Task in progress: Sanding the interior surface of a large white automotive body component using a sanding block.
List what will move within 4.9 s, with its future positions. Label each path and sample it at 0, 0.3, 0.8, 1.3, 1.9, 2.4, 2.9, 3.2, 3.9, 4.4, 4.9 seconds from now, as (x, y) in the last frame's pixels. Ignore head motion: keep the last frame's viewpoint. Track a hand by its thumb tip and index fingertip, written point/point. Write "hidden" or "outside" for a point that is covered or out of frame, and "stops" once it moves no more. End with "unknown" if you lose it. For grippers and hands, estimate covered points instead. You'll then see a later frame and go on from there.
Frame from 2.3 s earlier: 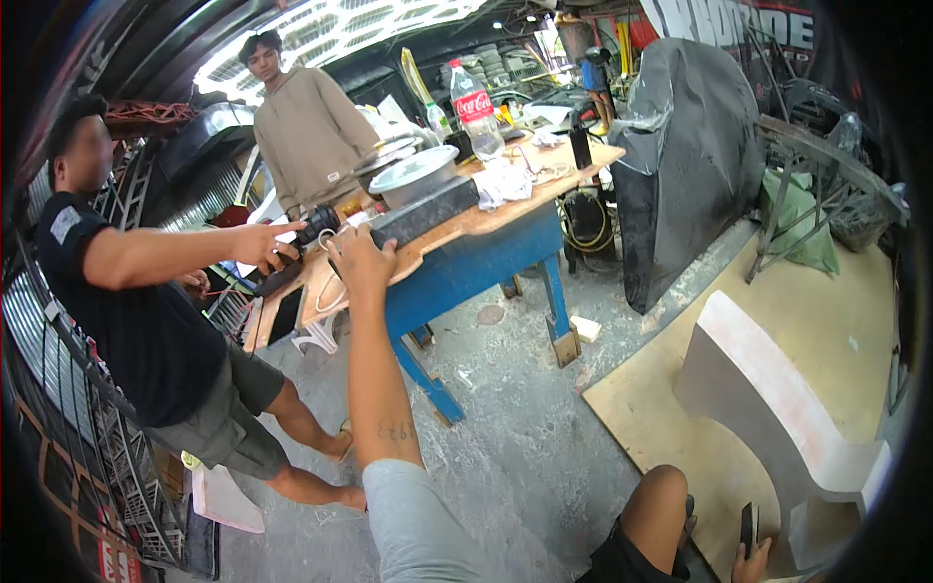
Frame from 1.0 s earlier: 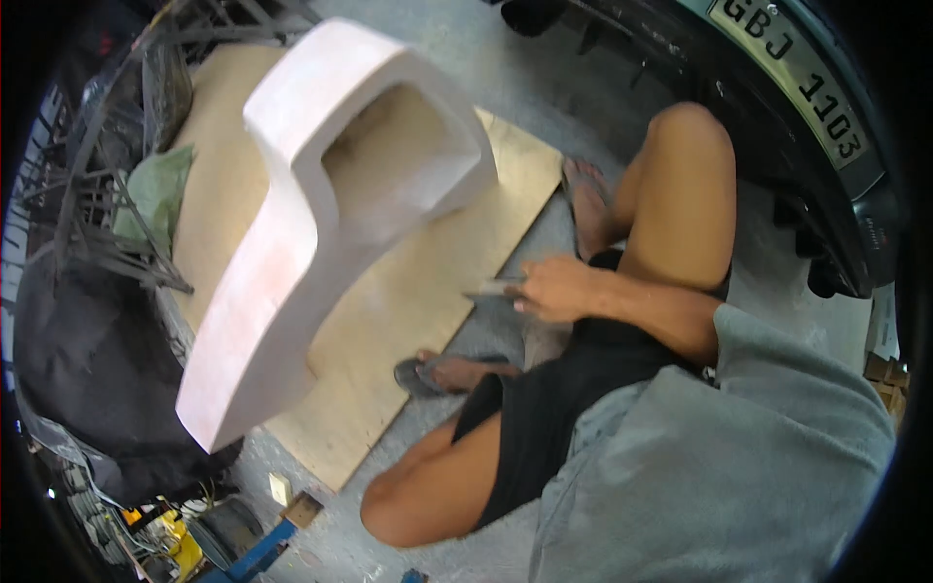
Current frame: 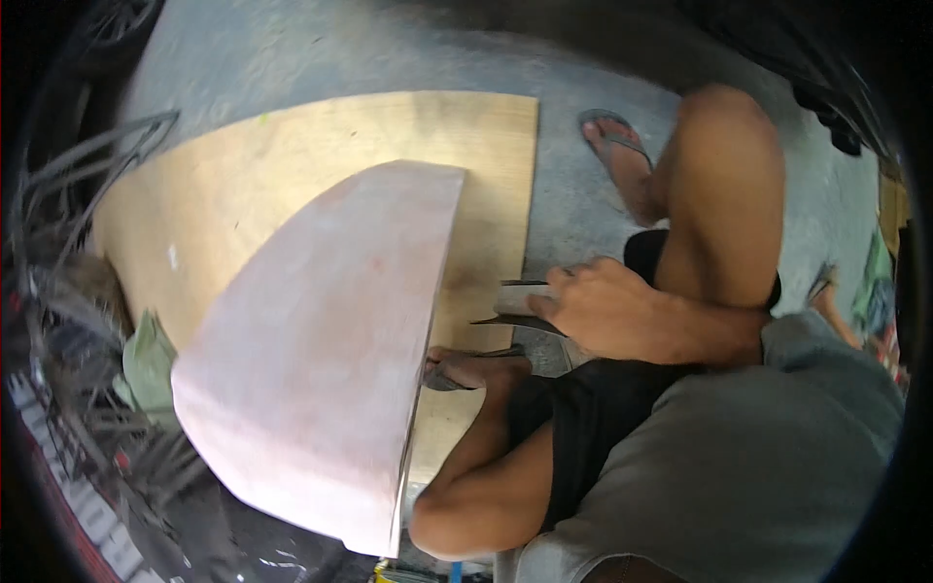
sanding block wrapped in dark sandpaper: (522, 303) (518, 343) (457, 238) (455, 235) (470, 240) (631, 337) (595, 336) (576, 369) (601, 429) (633, 434) (576, 431)
large white automotive body component: (321, 379) (321, 379) (321, 379) (336, 377) (364, 382) (336, 444) stops
left hand: (330, 554)/(326, 554) outside/(366, 582) outside (220, 353)/(142, 303) (245, 345)/(146, 293) (573, 429)/(541, 392) (519, 399)/(506, 375) (512, 419)/(490, 401) (565, 483)/(538, 475) (576, 451)/(563, 457) (528, 458)/(512, 465)
right hand: (563, 325)/(544, 308) (557, 362)/(531, 338) (472, 275)/(448, 245) (497, 256)/(467, 231) (493, 256)/(490, 230) (689, 315)/(607, 342) (693, 338)/(568, 314) (647, 395)/(624, 386) (628, 411)/(596, 449) (683, 450)/(618, 448) (607, 435)/(599, 447)

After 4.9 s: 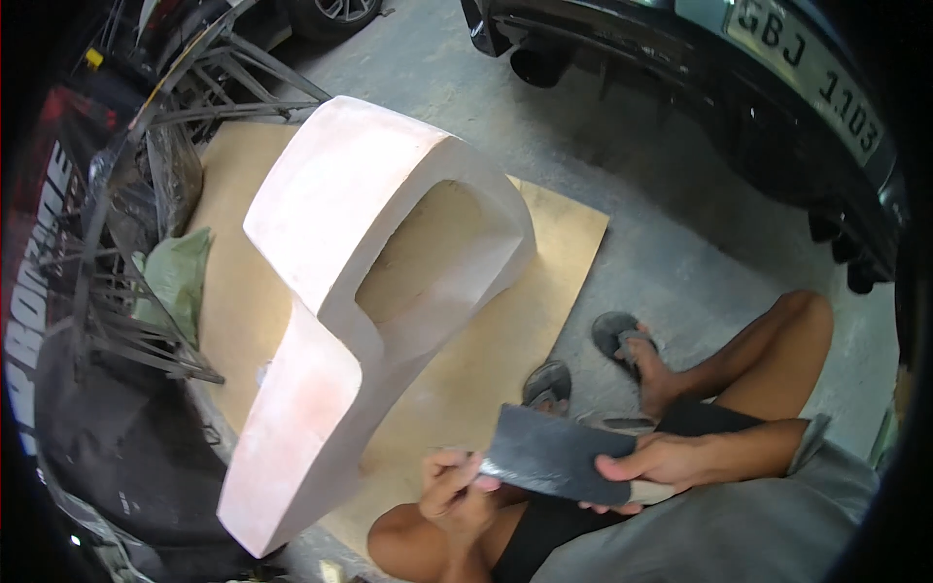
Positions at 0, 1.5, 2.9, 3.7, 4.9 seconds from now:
sanding block wrapped in dark sandpaper: (566, 456) (547, 383) (490, 284) (514, 294) (506, 246)
large white automotive body component: (332, 328) (332, 328) (380, 339) (390, 323) (389, 322)
left hand: (501, 467)/(482, 459) (407, 477)/(359, 448) (308, 347)/(275, 337) stops
right hand: (600, 462)/(580, 495) (577, 402)/(554, 379) (532, 321)/(501, 283) (535, 321)/(517, 290) (518, 294)/(503, 264)

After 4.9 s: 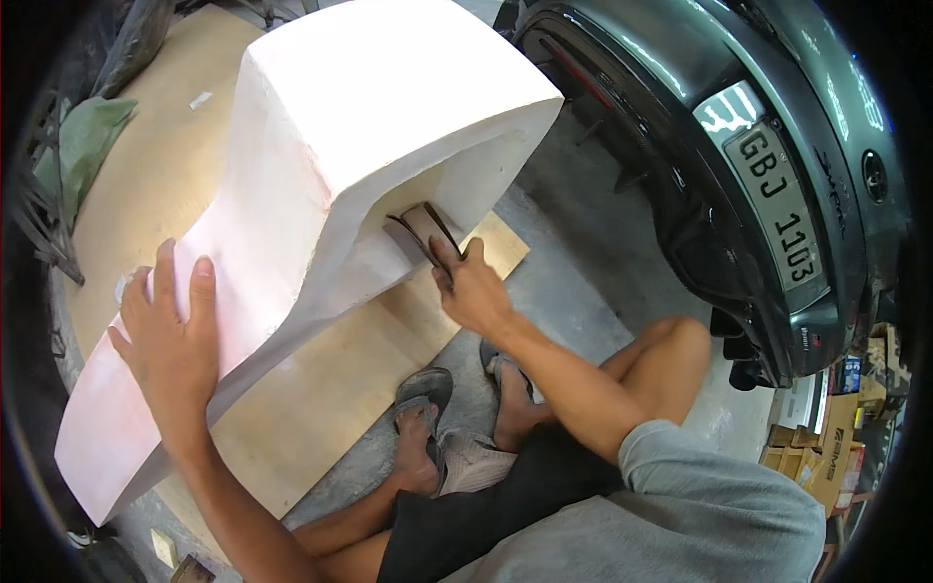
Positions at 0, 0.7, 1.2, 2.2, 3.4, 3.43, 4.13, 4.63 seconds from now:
sanding block wrapped in dark sandpaper: (432, 236) (391, 257) (472, 361) (516, 395) (502, 387) (505, 385) (445, 247) (466, 252)
large white automotive body component: (299, 270) (291, 268) (263, 249) (288, 251) (288, 251) (288, 251) (278, 273) (305, 257)
left hand: (200, 272)/(159, 251) (191, 277)/(155, 255) (200, 355)/(170, 325) (456, 260)/(419, 206) (444, 289)/(396, 234) (438, 292)/(385, 240) (183, 233)/(159, 243) (191, 229)/(168, 248)
right hand: (426, 289)/(421, 253) (413, 306)/(395, 263) (505, 373)/(476, 353) (549, 406)/(523, 390) (535, 396)/(506, 381) (536, 396)/(507, 380) (457, 288)/(453, 253) (478, 288)/(472, 257)

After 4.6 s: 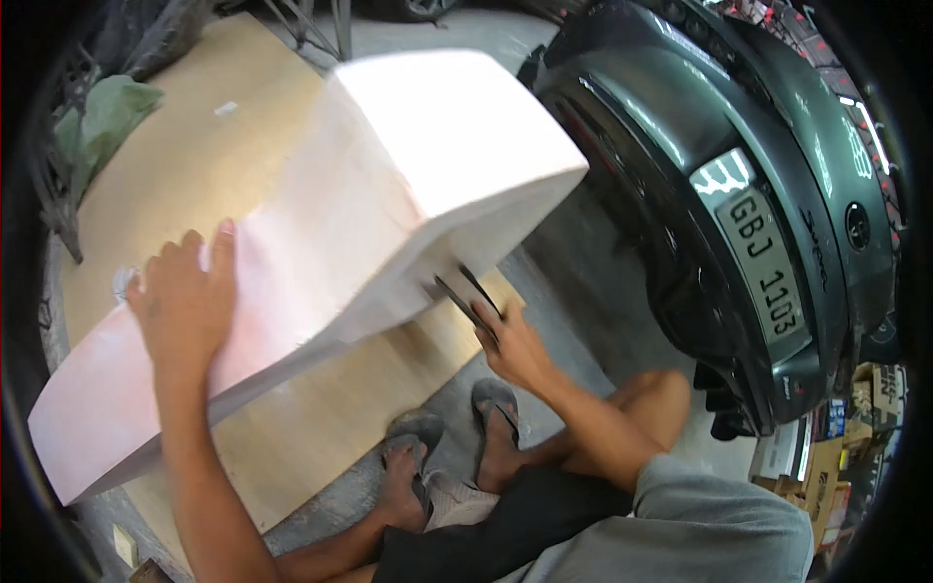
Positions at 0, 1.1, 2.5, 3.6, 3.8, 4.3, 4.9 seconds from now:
sanding block wrapped in dark sandpaper: (471, 299) (484, 396) (487, 452) (531, 392) (527, 395) (521, 406) (527, 407)
large white automotive body component: (328, 284) (283, 313) (301, 310) stops
left hand: (221, 235)/(189, 249) (173, 232)/(140, 224) (432, 336)/(413, 273) (454, 397)/(433, 378) (473, 387)/(454, 365) (471, 405)/(454, 383) (488, 402)/(467, 378)
right hand: (479, 333)/(476, 304) (511, 422)/(495, 393) (527, 466)/(496, 446) (561, 402)/(527, 409) (563, 394)/(522, 411) (574, 404)/(509, 414) (571, 404)/(511, 424)

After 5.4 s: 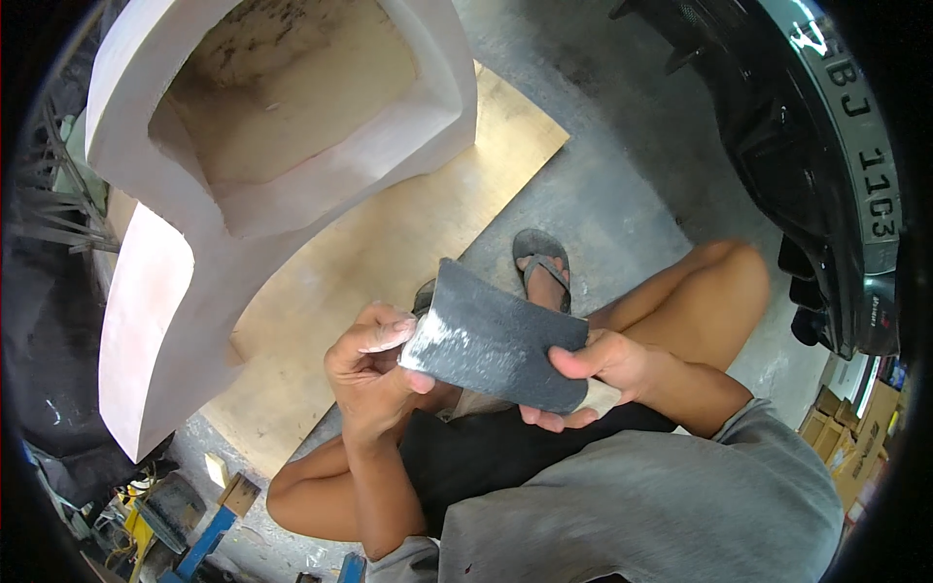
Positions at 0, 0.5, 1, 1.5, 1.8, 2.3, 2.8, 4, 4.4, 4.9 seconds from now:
sanding block wrapped in dark sandpaper: (500, 344) (446, 156) (452, 141) (472, 150) (463, 142) (455, 144) (433, 113) (458, 139) (446, 124) (430, 130)
large white automotive body component: (204, 240) (214, 221) (239, 209) (246, 198) (247, 201) (250, 198) (231, 212) (250, 197) (235, 208) (232, 209)
left hand: (435, 385)/(403, 328) (92, 230)/(93, 216) (159, 190)/(157, 188) (163, 193)/(158, 191) (164, 193)/(157, 192) (160, 193)/(154, 193) (157, 200)/(152, 201) (160, 189)/(156, 195) stops
right hand: (554, 351)/(520, 393) (471, 193)/(459, 151) (489, 200)/(465, 135) (491, 196)/(469, 148) (498, 203)/(471, 140) (476, 185)/(472, 142) (452, 160)/(449, 116) (473, 181)/(472, 142) (464, 168)/(460, 125) (447, 176)/(438, 128)

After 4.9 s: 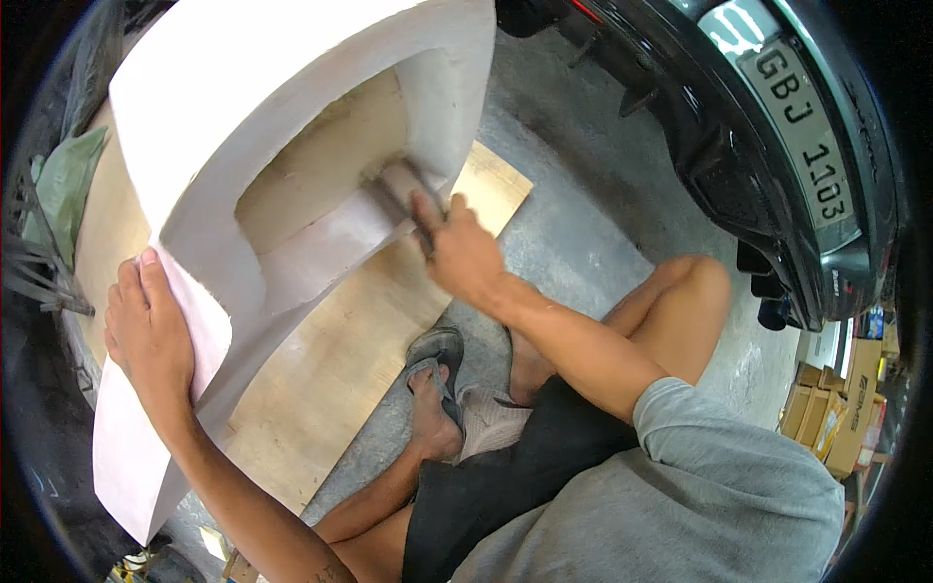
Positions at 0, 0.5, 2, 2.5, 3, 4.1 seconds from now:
sanding block wrapped in dark sandpaper: (408, 197) (418, 186) (396, 217) (420, 181) (378, 222) (402, 198)
right hand: (427, 240)/(416, 194) (436, 255)/(416, 202) (420, 274)/(406, 216) (449, 227)/(431, 184) (407, 260)/(393, 219) (420, 262)/(417, 204)

